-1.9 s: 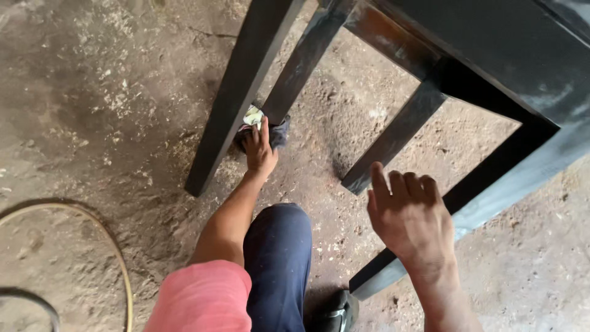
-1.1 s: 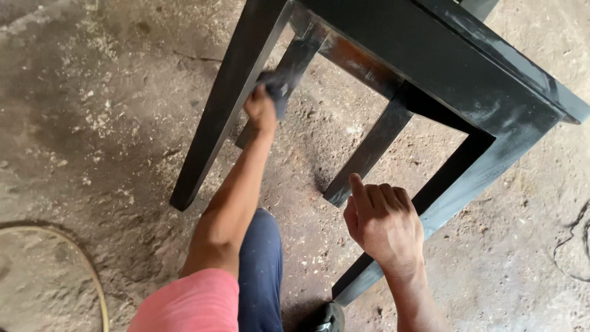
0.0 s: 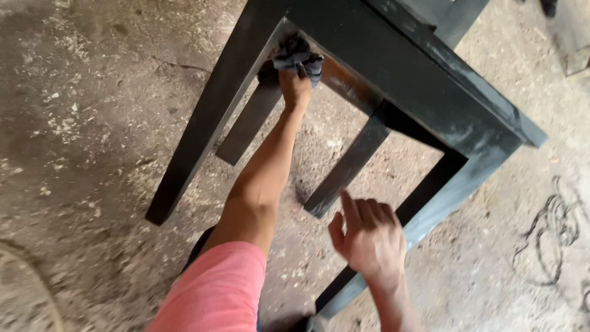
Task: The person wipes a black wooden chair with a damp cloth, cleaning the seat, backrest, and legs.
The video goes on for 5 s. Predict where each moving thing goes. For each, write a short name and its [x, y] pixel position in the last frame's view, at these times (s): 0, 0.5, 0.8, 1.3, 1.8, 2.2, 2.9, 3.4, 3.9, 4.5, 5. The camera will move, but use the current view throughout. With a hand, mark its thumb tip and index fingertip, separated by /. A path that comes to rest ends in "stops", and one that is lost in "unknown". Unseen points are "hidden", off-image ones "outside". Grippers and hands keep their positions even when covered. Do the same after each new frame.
dark cloth with pale patterned patch: [293, 61] [258, 139] [266, 191] [354, 197] [400, 170] [364, 123] [380, 56] [34, 31] [275, 92] [306, 55] outside
left hand: [301, 60]/[287, 49] [258, 137]/[263, 113] [250, 191]/[266, 151] [335, 220]/[343, 164] [267, 91]/[235, 13] [290, 123]/[269, 95] [279, 120]/[251, 78] [20, 32]/[46, 14] [281, 86]/[283, 83] [318, 59]/[319, 48] outside
right hand: [346, 208]/[347, 188] [319, 212]/[324, 184] [287, 250]/[336, 174] [304, 273]/[402, 166] [422, 179]/[418, 150] [343, 130]/[384, 99] [372, 106]/[408, 38] [353, 60]/[360, 50] outside outside outside

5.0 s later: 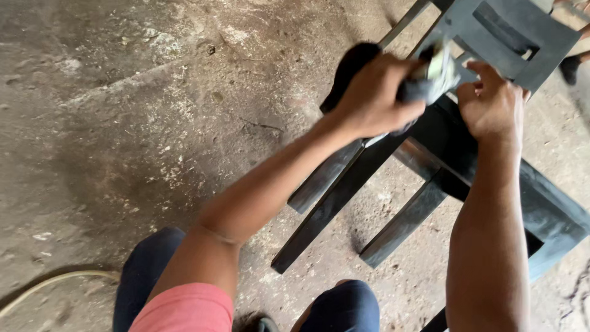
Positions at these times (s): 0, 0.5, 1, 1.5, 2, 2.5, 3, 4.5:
dark cloth with pale patterned patch: [406, 81] [378, 117] [409, 181] [345, 145] [355, 153] [379, 183] [345, 179] [348, 133]
left hand: [421, 94]/[421, 80] [382, 137]/[387, 105] [389, 133]/[388, 85] [376, 139]/[364, 111] [375, 139]/[360, 117] [372, 138]/[358, 114] [368, 130]/[353, 106] [374, 130]/[362, 104]

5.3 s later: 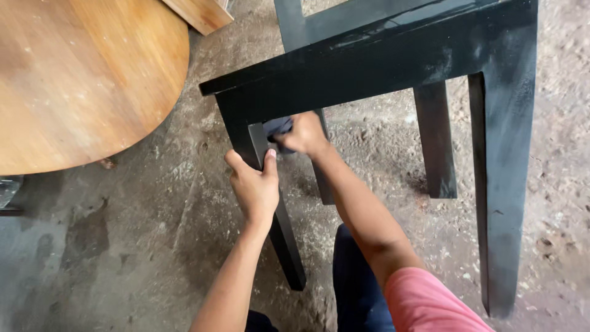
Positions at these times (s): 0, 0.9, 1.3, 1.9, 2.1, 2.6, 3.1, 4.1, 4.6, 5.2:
dark cloth with pale patterned patch: [279, 133] [344, 114] [330, 117] [310, 120] [304, 121] [304, 124] [302, 133] [293, 130] [316, 142] [296, 142]
right hand: [284, 139]/[284, 118] [375, 85]/[377, 77] [374, 70]/[384, 65] [355, 74]/[352, 68] [320, 85]/[312, 85] [317, 90]/[318, 85] [300, 101]/[303, 92] [296, 130]/[297, 115] [311, 113]/[311, 100] [296, 121]/[290, 105]

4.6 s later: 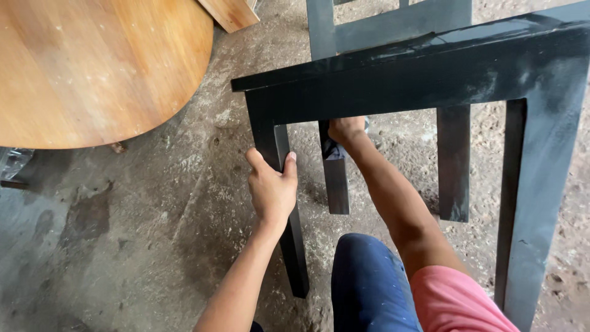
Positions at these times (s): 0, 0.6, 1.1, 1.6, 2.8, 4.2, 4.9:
dark cloth with pale patterned patch: [333, 144] [313, 142] [341, 149] [327, 143] [331, 151] [340, 153] [337, 148]
right hand: [330, 114]/[331, 101] [316, 121]/[311, 104] [325, 112]/[323, 97] [326, 116]/[323, 107] [329, 112]/[329, 109] [321, 104]/[324, 96] [318, 95]/[321, 87]

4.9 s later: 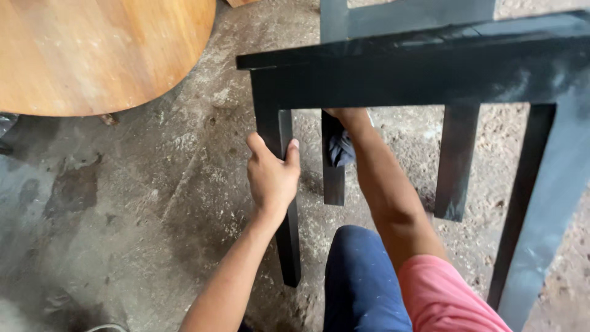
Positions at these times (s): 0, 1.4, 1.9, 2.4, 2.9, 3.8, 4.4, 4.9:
dark cloth with pale patterned patch: [339, 141] [331, 132] [385, 121] [339, 133] [361, 125] [326, 143] [418, 120] [387, 122]
left hand: [295, 144]/[266, 143] [300, 145]/[272, 144] [296, 149]/[268, 147] [293, 146]/[262, 146] [290, 143]/[271, 144] [280, 141]/[271, 147] [289, 140]/[274, 145] [297, 140]/[276, 145]
right hand: [324, 85]/[327, 77] [353, 91]/[352, 87] [472, 106]/[456, 82] [412, 106]/[395, 84] [372, 108]/[354, 97] [330, 111]/[319, 107] [422, 94]/[418, 80] [467, 61]/[461, 53]

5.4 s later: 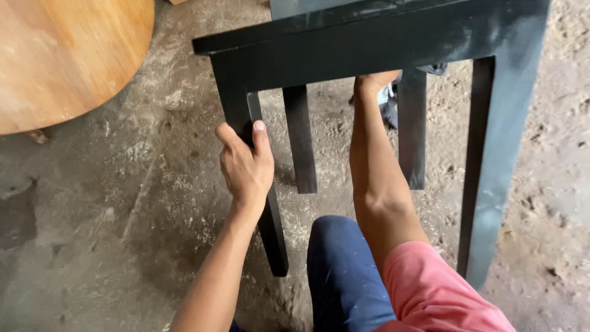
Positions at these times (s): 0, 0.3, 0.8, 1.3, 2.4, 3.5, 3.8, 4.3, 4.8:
dark cloth with pale patterned patch: [391, 100] [354, 120] [364, 103] [322, 125] [362, 134] [362, 120] [322, 136] [324, 148] [330, 136]
right hand: [383, 47]/[381, 43] [397, 41]/[394, 40] [380, 53]/[378, 46] [336, 93]/[336, 82] [344, 81]/[356, 70] [305, 86]/[308, 69] [309, 137]/[303, 133] [306, 116]/[300, 103] [311, 87]/[308, 84]

